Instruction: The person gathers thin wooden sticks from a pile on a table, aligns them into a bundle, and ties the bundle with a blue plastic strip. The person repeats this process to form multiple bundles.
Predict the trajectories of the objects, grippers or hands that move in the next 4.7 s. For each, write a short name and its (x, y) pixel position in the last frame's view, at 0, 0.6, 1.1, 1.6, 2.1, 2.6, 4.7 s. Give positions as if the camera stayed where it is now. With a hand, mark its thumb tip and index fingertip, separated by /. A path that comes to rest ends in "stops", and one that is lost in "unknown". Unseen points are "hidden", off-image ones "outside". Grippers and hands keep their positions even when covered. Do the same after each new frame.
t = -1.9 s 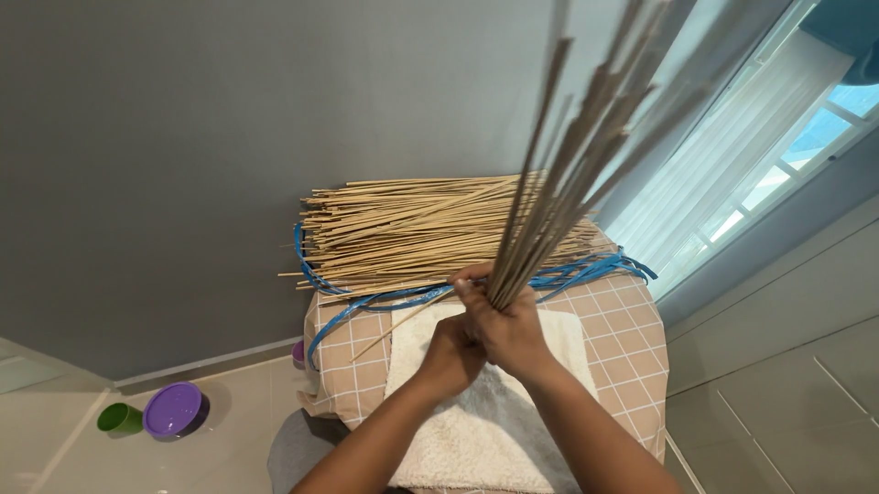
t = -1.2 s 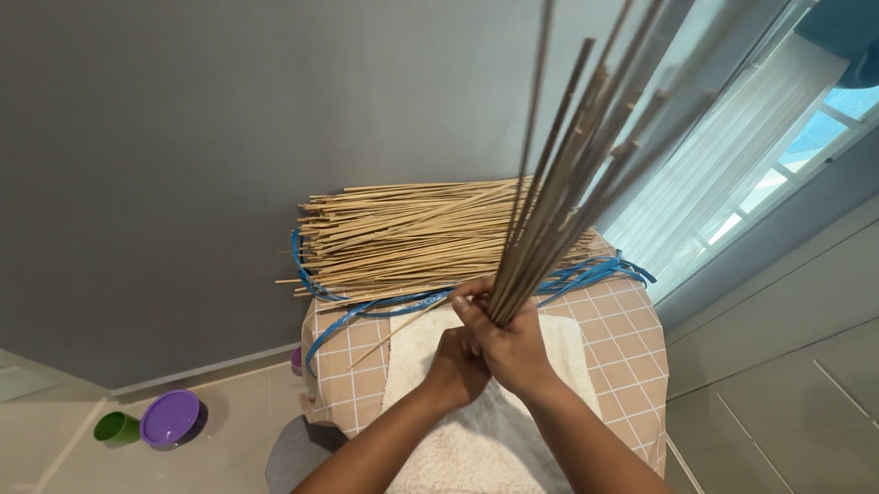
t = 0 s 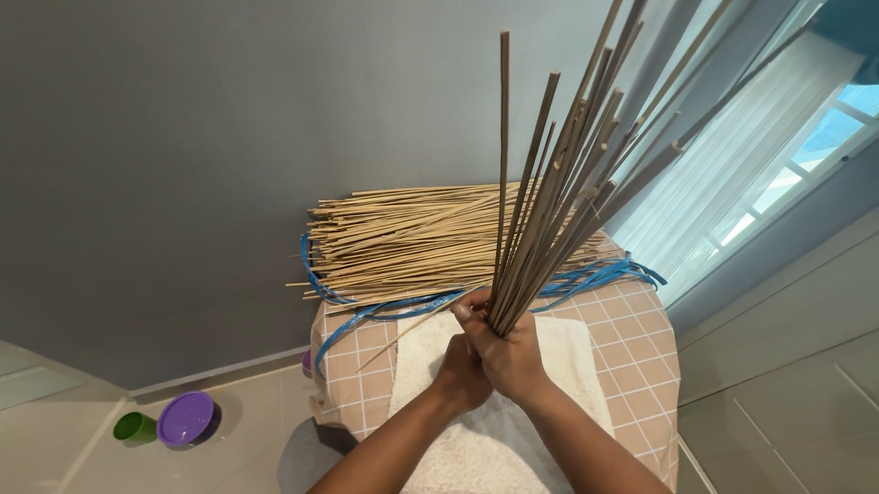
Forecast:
bundle of thin wooden sticks: (549, 226) (553, 223) (550, 224) (485, 210) (478, 214) (338, 226) (368, 226)
blue plastic strip: hidden hidden hidden (521, 316) (531, 307) (528, 381) hidden
left hand: (497, 348)/(495, 358) (495, 345)/(494, 354) (500, 346)/(499, 354) (493, 327)/(489, 341) (488, 329)/(490, 346) (441, 320)/(455, 344) (448, 347)/(451, 382)
right hand: (457, 308)/(455, 308) (480, 294)/(465, 315) (465, 295)/(474, 275) (544, 272)/(541, 258) (547, 316)/(543, 313) (495, 390)/(494, 348) (691, 66)/(645, 39)

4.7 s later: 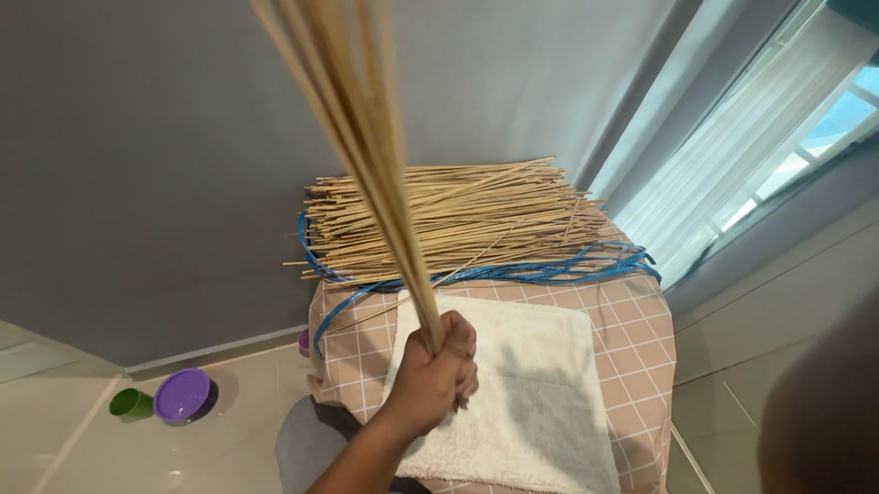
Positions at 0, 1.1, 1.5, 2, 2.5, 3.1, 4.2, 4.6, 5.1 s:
bundle of thin wooden sticks: (385, 199) (390, 205) (489, 218) (478, 216) (474, 210) (472, 213) (465, 200) (446, 205) (464, 211)
blue plastic strip: hidden (686, 453) (673, 418) stops
handful of thin wooden sticks: hidden hidden hidden hidden (437, 210) (433, 197) (787, 92) (690, 208) (602, 239)
left hand: (466, 321)/(466, 355) (436, 306)/(425, 351) (480, 322)/(455, 355) (476, 318)/(449, 352) (474, 314)/(449, 347) (476, 312)/(452, 345) (482, 316)/(455, 348) (488, 316)/(477, 339) (480, 318)/(473, 345)
right hand: (743, 29)/(691, 1) (521, 372)/(497, 336) (504, 244)/(499, 243) (471, 213)/(463, 188) (480, 203)/(478, 193) (487, 190)/(488, 198) (700, 80)/(695, 89) (561, 273)/(553, 268) (499, 311)/(501, 306)

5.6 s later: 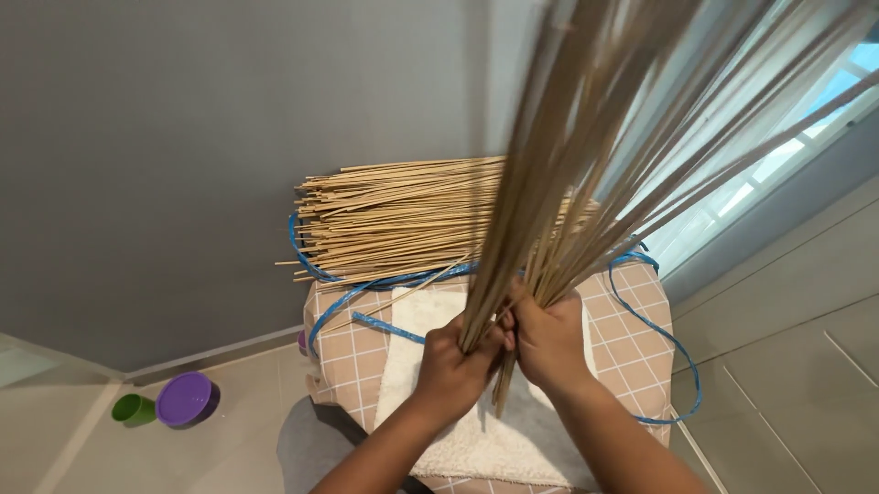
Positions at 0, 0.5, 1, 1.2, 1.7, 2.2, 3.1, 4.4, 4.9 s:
bundle of thin wooden sticks: (519, 220) (524, 218) (522, 213) (501, 214) (566, 198) (553, 212) (554, 204) (383, 203) (611, 217)
blue plastic strip: (657, 421) (657, 421) (657, 421) (657, 421) (657, 421) (657, 421) (657, 421) (651, 423) (633, 412)
handful of thin wooden sticks: (611, 213) (587, 211) hidden hidden hidden hidden hidden hidden hidden
left hand: (500, 332)/(506, 330) (515, 383)/(491, 365) (500, 352)/(501, 346) (501, 358)/(507, 337) (502, 337)/(504, 344) (516, 348)/(498, 292) (502, 344)/(503, 355) (441, 318)/(439, 345) (510, 342)/(506, 344)
right hand: (510, 267)/(511, 284) (505, 306)/(476, 270) (571, 365)/(494, 256) (500, 329)/(489, 242) (459, 280)/(469, 264) (455, 307)/(459, 275) (463, 305)/(467, 290) (476, 310)/(467, 282) (467, 319)/(474, 288)

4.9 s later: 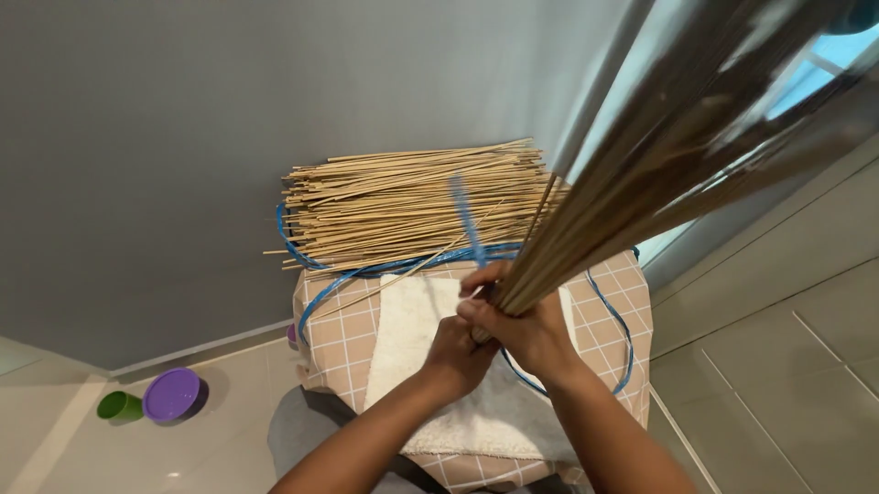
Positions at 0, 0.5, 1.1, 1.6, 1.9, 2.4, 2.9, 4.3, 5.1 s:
bundle of thin wooden sticks: (597, 206) (566, 205) (504, 204) (505, 212) (534, 187) (494, 168) (488, 163) (472, 165) (465, 170)
blue plastic strip: (618, 387) (624, 405) (635, 396) (616, 385) (614, 364) (631, 374) (611, 327) (578, 327) (638, 369)
handful of thin wooden sticks: hidden hidden hidden hidden hidden hidden hidden (521, 156) (612, 139)
left hand: (500, 331)/(496, 334) (507, 326)/(506, 328) (499, 303)/(492, 328) (497, 305)/(487, 331) (527, 274)/(512, 297) (476, 264)/(465, 286) (477, 259)/(469, 281) stops
right hand: (458, 307)/(464, 277) (467, 288)/(471, 288) (500, 270)/(486, 255) (456, 300)/(447, 291) (475, 304)/(438, 293) (469, 291)/(459, 277) (472, 203)/(469, 197) (558, 184)/(559, 188) (537, 205)/(518, 220)

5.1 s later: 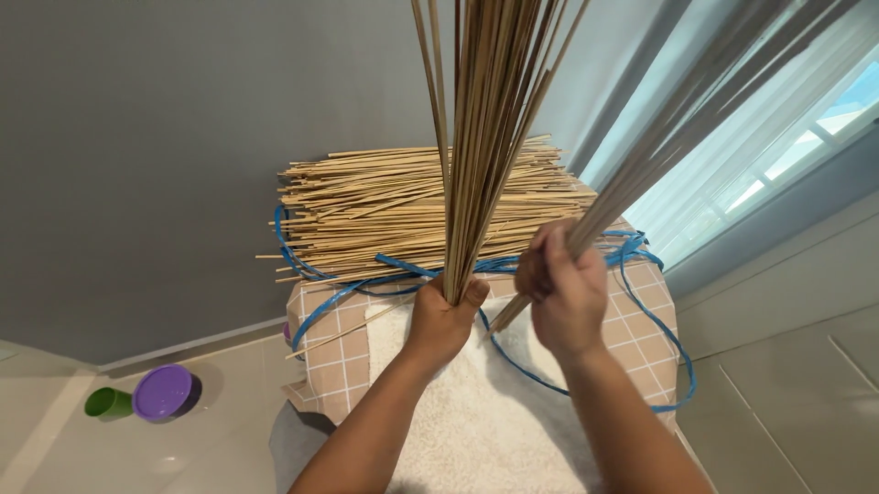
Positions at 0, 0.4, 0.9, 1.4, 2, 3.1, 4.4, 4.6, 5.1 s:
bundle of thin wooden sticks: (475, 178) (492, 185) (551, 188) (564, 194) (585, 195) (539, 179) (611, 220) (597, 217) (405, 182)
blue plastic strip: (659, 409) (647, 418) (647, 418) (647, 418) (647, 418) (647, 418) (662, 426) (661, 424) (669, 420)
handful of thin wooden sticks: (652, 158) (571, 171) (589, 196) hidden hidden hidden hidden hidden hidden
left hand: (484, 275)/(472, 305) (513, 310)/(484, 294) (512, 309)/(489, 307) (504, 321)/(485, 312) (498, 315)/(492, 289) (498, 302)/(489, 290) (532, 320)/(518, 317) (537, 314)/(525, 310) (494, 280)/(488, 316)
right hand: (559, 229)/(535, 244) (498, 263)/(483, 273) (511, 271)/(491, 237) (515, 280)/(489, 236) (467, 280)/(479, 274) (454, 280)/(463, 268) (513, 268)/(500, 258) (517, 266)/(506, 256) (517, 261)/(496, 238)

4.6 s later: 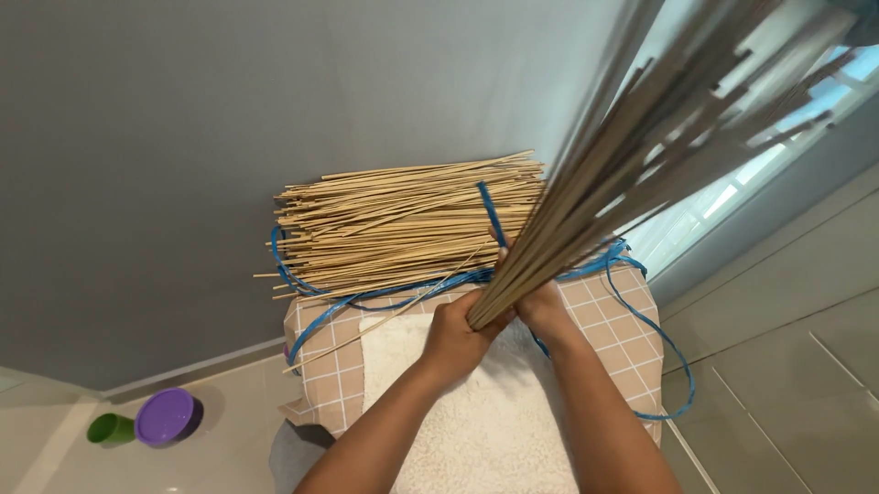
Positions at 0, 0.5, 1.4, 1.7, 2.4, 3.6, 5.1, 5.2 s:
bundle of thin wooden sticks: (577, 220) (394, 191) (316, 210) (364, 195) (363, 200) (353, 309) (313, 316) (314, 318)
blue plastic strip: (652, 417) (655, 409) (554, 441) (563, 465) (560, 470) (567, 424) (601, 409) (599, 410)
left hand: (523, 311)/(511, 308) (479, 279)/(475, 313) (455, 265)/(476, 265) (486, 286)/(487, 273) (467, 319)/(413, 286) (448, 313)/(445, 304) (456, 319)/(458, 325) (458, 319)/(459, 325)
right hand: (507, 270)/(496, 261) (503, 263)/(484, 242) (450, 337)/(444, 315) (466, 366)/(451, 346) (476, 348)/(485, 342) (569, 285)/(581, 237) (530, 318)/(513, 312) (508, 327)/(499, 318)

